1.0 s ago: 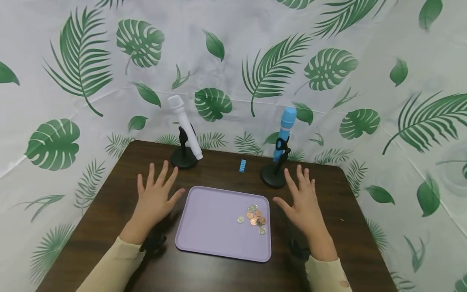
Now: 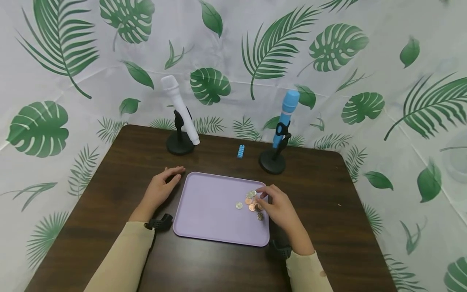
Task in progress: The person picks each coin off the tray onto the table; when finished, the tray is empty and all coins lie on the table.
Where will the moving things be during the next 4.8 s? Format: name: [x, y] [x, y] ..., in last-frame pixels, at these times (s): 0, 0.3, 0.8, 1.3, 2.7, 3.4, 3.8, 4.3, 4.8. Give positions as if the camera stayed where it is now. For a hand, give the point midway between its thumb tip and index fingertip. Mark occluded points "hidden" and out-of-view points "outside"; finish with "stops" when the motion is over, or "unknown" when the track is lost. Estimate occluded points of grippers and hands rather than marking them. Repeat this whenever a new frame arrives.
copper coin: [260, 206] [260, 205] [259, 205] [274, 196] [284, 190] [282, 190] stops
left hand: [185, 172] [189, 177] stops
right hand: [258, 195] [260, 202] [262, 206] [277, 194] [288, 190] [285, 192] [281, 191] [262, 205] [260, 209]

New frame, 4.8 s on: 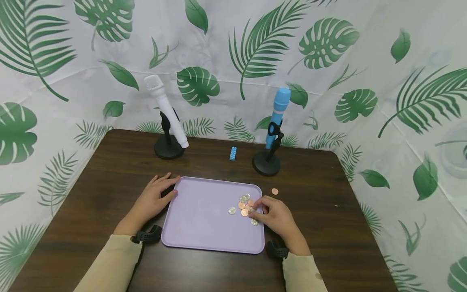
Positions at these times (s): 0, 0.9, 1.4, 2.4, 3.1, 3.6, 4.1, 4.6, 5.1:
silver coin: [251, 212] [267, 200] [287, 193] [287, 194] [284, 195] stops
right hand: [254, 213] [270, 199] [289, 193] [292, 194] [289, 196] [286, 196] [266, 209] [255, 222] [260, 220]

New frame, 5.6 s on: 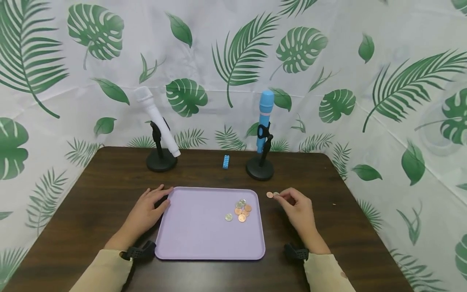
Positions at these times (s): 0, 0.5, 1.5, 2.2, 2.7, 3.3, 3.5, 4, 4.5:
silver coin: [276, 197] [294, 191] [287, 197] [283, 195] stops
right hand: [278, 198] [297, 192] [291, 198] [289, 197] [279, 195] [252, 210] [251, 213] [251, 215] [258, 209]

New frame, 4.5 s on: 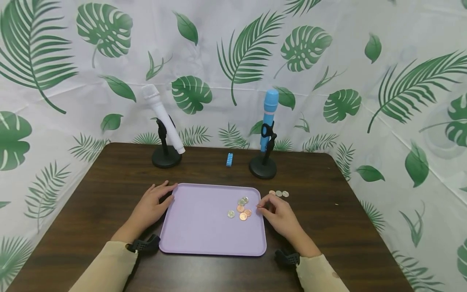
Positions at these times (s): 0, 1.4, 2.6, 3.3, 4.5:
copper coin: [258, 208] [294, 195] stops
right hand: [261, 208] [298, 194] [296, 192] [254, 207] [260, 210]

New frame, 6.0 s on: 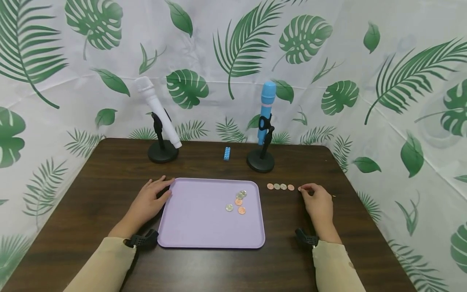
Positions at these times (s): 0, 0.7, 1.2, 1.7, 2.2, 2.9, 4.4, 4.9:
silver coin: [239, 196] [239, 196] [239, 196] [239, 196] [239, 196] [250, 208] [270, 195] [271, 195]
right hand: [303, 188] [300, 189] [300, 189] [283, 185] [248, 202] [252, 207] [275, 194] [265, 194]

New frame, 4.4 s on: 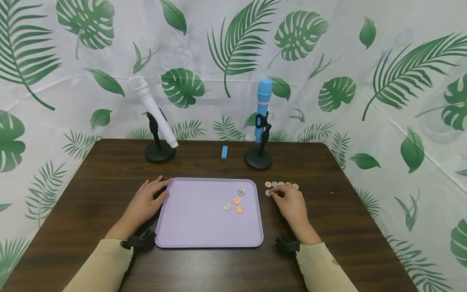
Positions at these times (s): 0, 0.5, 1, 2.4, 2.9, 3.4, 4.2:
copper coin: [239, 209] [239, 209] [241, 212] [282, 190] [277, 193] stops
right hand: [273, 192] [263, 192] [245, 215] [285, 188] [281, 192] [277, 188] [247, 210]

